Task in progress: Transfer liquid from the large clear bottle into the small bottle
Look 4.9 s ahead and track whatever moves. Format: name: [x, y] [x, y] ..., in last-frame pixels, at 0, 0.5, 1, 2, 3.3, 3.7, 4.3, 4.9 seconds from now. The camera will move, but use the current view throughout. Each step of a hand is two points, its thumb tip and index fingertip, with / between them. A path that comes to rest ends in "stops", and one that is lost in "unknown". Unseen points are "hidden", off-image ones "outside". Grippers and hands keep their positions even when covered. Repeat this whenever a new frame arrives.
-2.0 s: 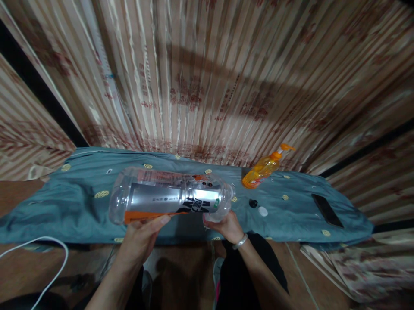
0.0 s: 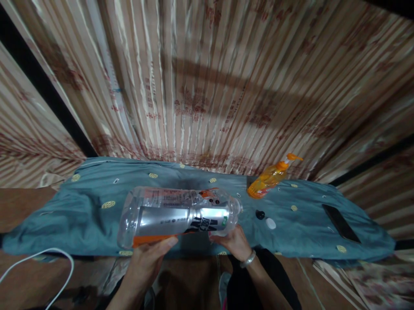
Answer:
left hand: [176, 233]/[176, 235] [171, 234]/[170, 231] [171, 238]/[168, 238] unknown

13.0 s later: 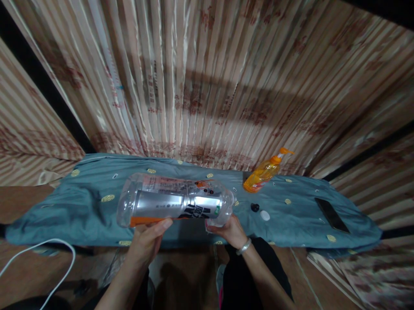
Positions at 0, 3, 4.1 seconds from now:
large clear bottle with silver and orange label: [174, 201] [149, 190] [160, 192]
small clear bottle: [219, 220] [221, 201] [214, 206]
left hand: [172, 214]/[170, 197] [139, 200]/[145, 192] [149, 200]/[151, 207]
right hand: [209, 227]/[210, 215] [209, 208]/[217, 198] [203, 222]/[211, 201]

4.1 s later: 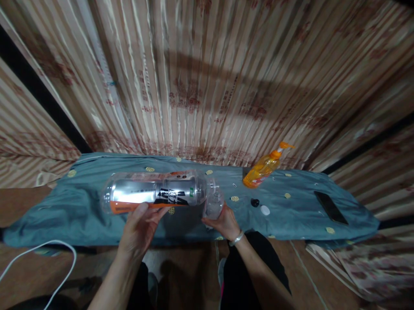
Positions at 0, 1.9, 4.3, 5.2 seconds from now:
large clear bottle with silver and orange label: [158, 191] hidden [153, 205] [153, 203]

